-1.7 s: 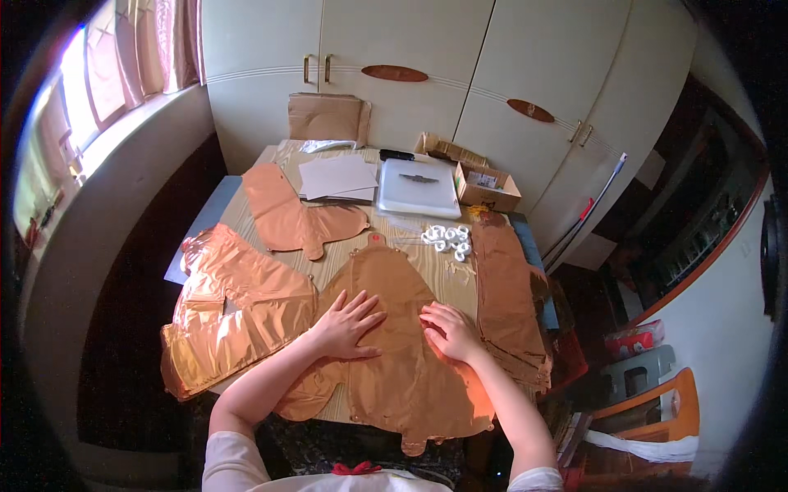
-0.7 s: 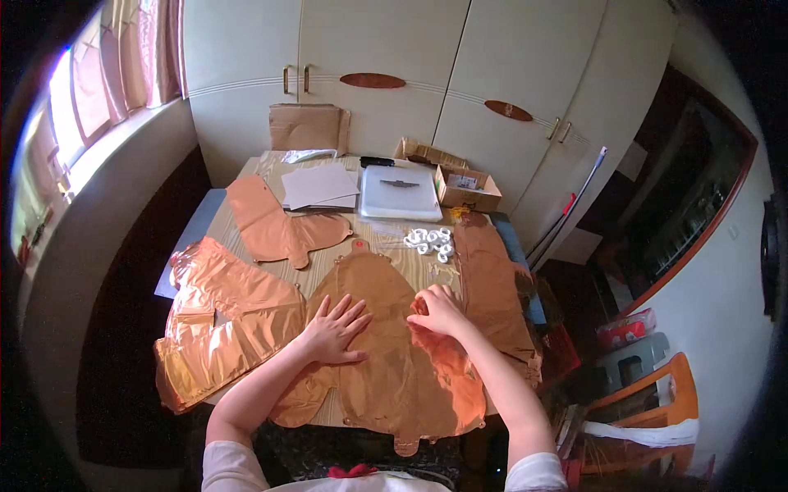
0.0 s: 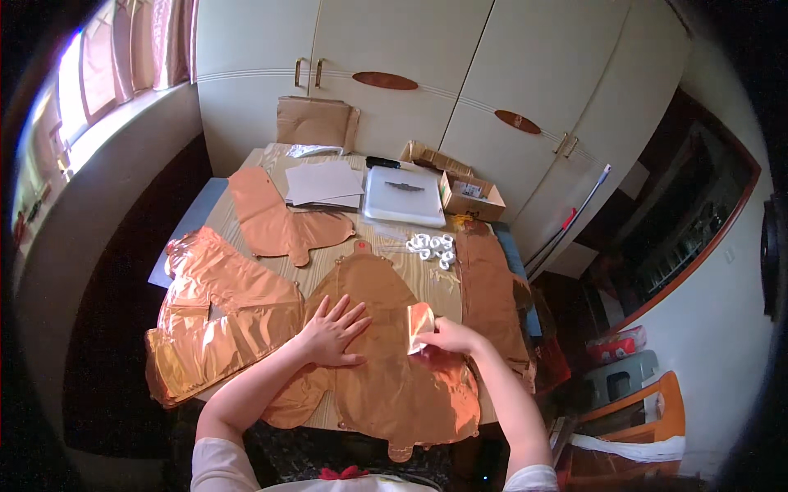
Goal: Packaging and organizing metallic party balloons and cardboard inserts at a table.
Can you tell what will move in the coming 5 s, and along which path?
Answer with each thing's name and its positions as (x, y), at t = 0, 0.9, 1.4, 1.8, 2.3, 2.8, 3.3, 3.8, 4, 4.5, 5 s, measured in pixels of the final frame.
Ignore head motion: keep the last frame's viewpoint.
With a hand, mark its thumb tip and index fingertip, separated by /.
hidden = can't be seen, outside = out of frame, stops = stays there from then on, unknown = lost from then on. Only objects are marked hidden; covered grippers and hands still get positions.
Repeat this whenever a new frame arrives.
right hand: (416, 337)/(419, 342) (386, 348)/(386, 342) (411, 327)/(406, 311) (403, 342)/(399, 314) (401, 351)/(399, 313) (401, 357)/(398, 312) (403, 360)/(398, 303) (404, 359)/(397, 304) (404, 356)/(395, 303) (402, 360)/(398, 305) (393, 430)/(388, 392)

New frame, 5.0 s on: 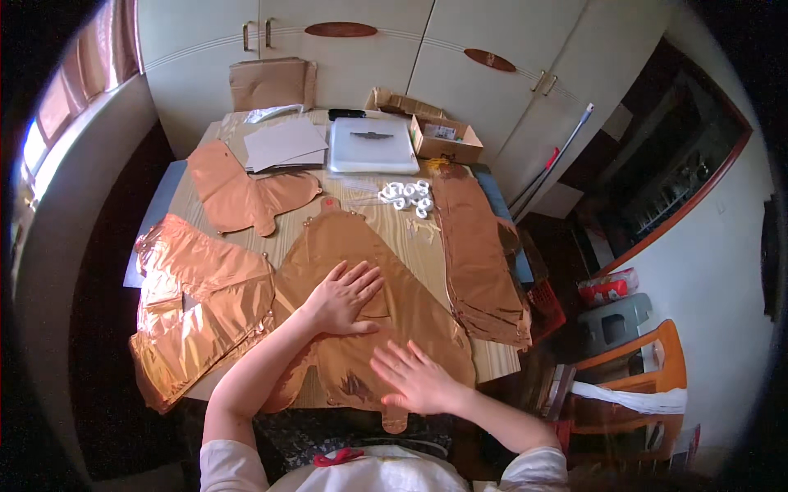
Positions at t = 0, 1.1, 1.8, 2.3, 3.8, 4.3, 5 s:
right hand: (386, 399)/(375, 359) (410, 407)/(418, 391) (395, 413)/(394, 395) (393, 405)/(385, 380) (390, 386)/(390, 354) stops

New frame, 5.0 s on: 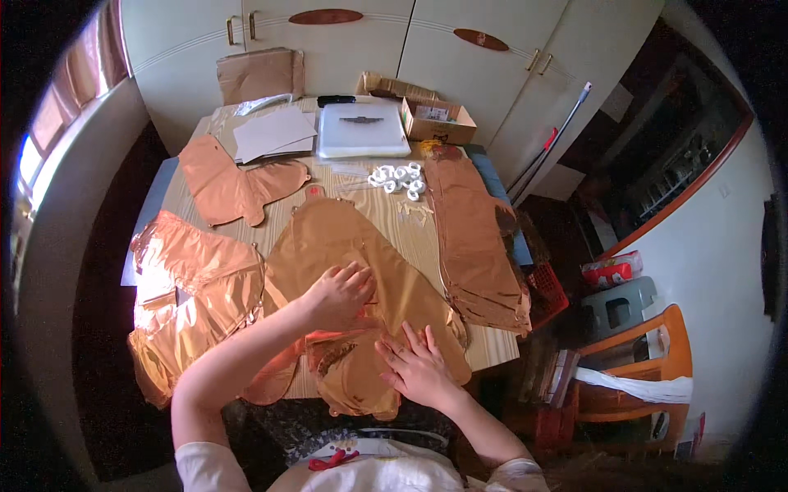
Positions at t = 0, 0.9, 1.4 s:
right hand: (383, 375)/(380, 345) (382, 384)/(378, 353) (396, 392)/(387, 380)

